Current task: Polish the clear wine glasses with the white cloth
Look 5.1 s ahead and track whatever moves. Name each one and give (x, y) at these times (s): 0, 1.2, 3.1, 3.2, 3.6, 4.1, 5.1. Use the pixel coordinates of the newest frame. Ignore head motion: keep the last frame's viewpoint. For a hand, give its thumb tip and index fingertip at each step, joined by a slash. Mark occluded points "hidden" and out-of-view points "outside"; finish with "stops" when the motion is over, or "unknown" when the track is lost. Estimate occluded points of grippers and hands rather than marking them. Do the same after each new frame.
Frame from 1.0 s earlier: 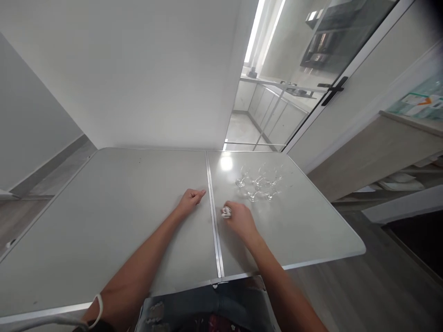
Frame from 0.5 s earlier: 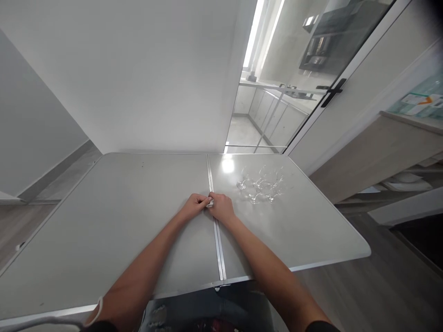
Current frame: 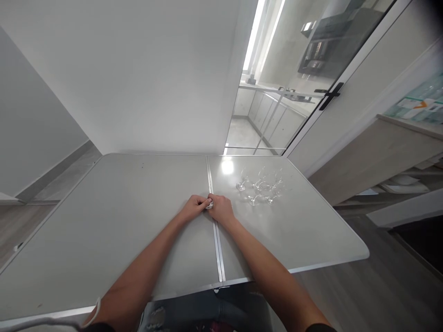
white cloth: (209, 204) (211, 200) (248, 201) (227, 199) (166, 193) (177, 194) (275, 197)
clear wine glass: (243, 185) (243, 185) (196, 177) (166, 178) (135, 184) stops
clear wine glass: (253, 194) (253, 194) (243, 196) (221, 194) (157, 187) (159, 183) (159, 183)
left hand: (211, 200)/(200, 209) (208, 196)/(201, 207) (201, 182)/(201, 180) (174, 181)/(175, 179) (143, 187)/(144, 185) (142, 196)/(132, 191) (262, 185)/(262, 178)
right hand: (211, 205)/(210, 204) (209, 199)/(211, 203) (240, 197)/(242, 195) (219, 198)/(222, 196) (163, 193)/(165, 192) (173, 195)/(177, 193) (271, 196)/(273, 197)

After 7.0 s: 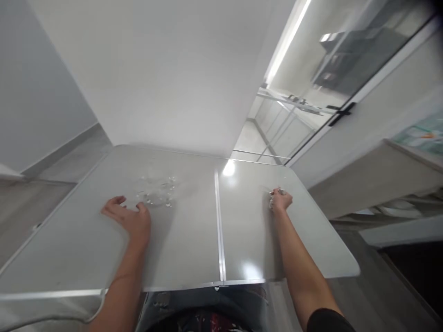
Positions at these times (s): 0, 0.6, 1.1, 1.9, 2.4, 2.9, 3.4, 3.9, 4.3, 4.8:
white cloth: (280, 193) (189, 195) (217, 203) (227, 205) (233, 194) (229, 193) (233, 197) (241, 186) (235, 196) (243, 205)
clear wine glass: (276, 191) (186, 187) (188, 187) (188, 187) (188, 187) (188, 187) (188, 187) (194, 185) (225, 196) (234, 209)
right hand: (273, 189)/(271, 192) (184, 198)/(184, 198) (223, 189)/(210, 186) (237, 195)/(228, 190) (242, 187)/(237, 189) (248, 183)/(243, 189) (242, 187)/(241, 190) (247, 185)/(250, 186) (233, 201)/(231, 194) (246, 202)/(235, 191)

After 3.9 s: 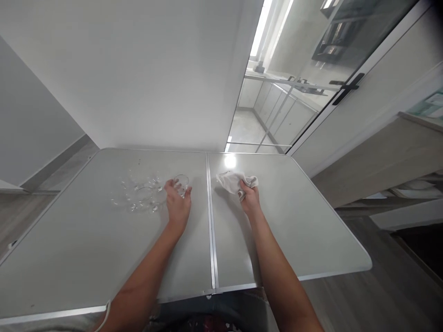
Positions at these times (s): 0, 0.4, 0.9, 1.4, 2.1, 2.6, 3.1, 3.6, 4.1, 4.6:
white cloth: (234, 182) (225, 194) (233, 204) (229, 200) (231, 202) (229, 202) (241, 187) (223, 211) (247, 189) (224, 201)
clear wine glass: (180, 185) (217, 194) (224, 210) (222, 204) (225, 206) (223, 204) (220, 198) (220, 204) (227, 209) (220, 204)
left hand: (190, 188)/(174, 177) (214, 205)/(212, 190) (223, 205)/(225, 217) (224, 211)/(222, 208) (226, 209)/(224, 216) (228, 213)/(224, 209) (222, 210)/(223, 200) (212, 203)/(213, 198) (217, 212)/(219, 208) (213, 207)/(214, 206)
right hand: (240, 181)/(244, 181) (223, 201)/(221, 193) (236, 201)/(224, 189) (230, 193)/(221, 183) (233, 196)/(222, 190) (230, 194)/(220, 189) (247, 184)/(243, 173) (223, 204)/(216, 200) (256, 184)/(251, 187) (223, 203)/(217, 202)

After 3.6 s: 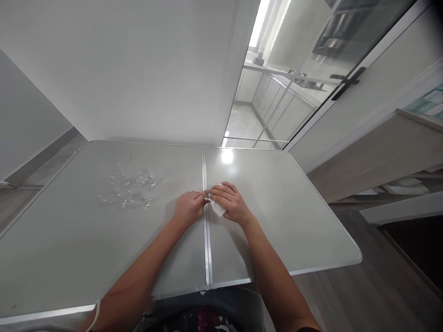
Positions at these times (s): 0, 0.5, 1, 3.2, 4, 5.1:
white cloth: (218, 207) (243, 185) (219, 198) (208, 188) (206, 197) (207, 196)
clear wine glass: (215, 200) (223, 205) (215, 201) (201, 187) (196, 192) (197, 188)
left hand: (207, 199)/(208, 194) (212, 209)/(214, 205) (208, 204)/(209, 203) (194, 189)/(204, 180) (202, 193)/(195, 178) (199, 190)/(194, 180)
right hand: (218, 200)/(211, 197) (252, 180)/(247, 183) (218, 200)/(211, 198) (204, 196)/(209, 177) (202, 203)/(201, 197) (204, 202)/(204, 198)

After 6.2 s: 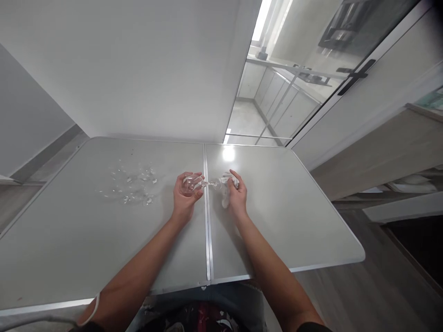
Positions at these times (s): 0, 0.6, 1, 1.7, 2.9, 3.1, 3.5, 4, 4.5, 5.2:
white cloth: (210, 194) (212, 196) (214, 194) (210, 195) (222, 201) (215, 207) (217, 201) (218, 203) (239, 202) (239, 197)
clear wine glass: (195, 184) (189, 196) (188, 199) (185, 195) (193, 181) (197, 180) (213, 182) (224, 181) (254, 173) (244, 171)
left hand: (204, 192)/(192, 177) (209, 191)/(205, 190) (208, 191)/(204, 190) (206, 190)/(202, 188) (205, 189)/(205, 189) (205, 189)/(205, 186) (210, 192)/(212, 190) (211, 193)/(212, 181) (234, 226)/(239, 210) (236, 234)/(246, 217)

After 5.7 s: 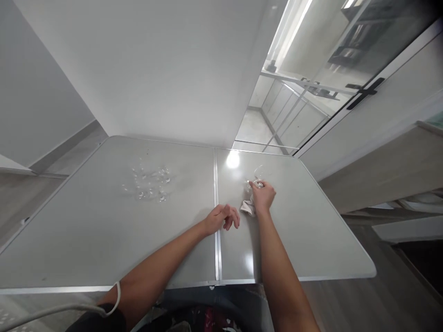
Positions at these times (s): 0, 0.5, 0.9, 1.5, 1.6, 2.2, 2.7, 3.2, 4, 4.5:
white cloth: (250, 201) (184, 197) (180, 190) (239, 190) (237, 187) (227, 187) (251, 181) (235, 194) (233, 195) (232, 191)
clear wine glass: (157, 192) (157, 192) (164, 189) (217, 193) (214, 192) (208, 186) (217, 185) (228, 191) stops
right hand: (253, 182)/(257, 183) (172, 197)/(172, 180) (171, 192)/(176, 194) (238, 185)/(237, 170) (238, 187)/(238, 170) (232, 185)/(227, 183) (254, 179)/(254, 175) (235, 191)/(235, 185) (241, 185)/(233, 186) (237, 191)/(233, 183)

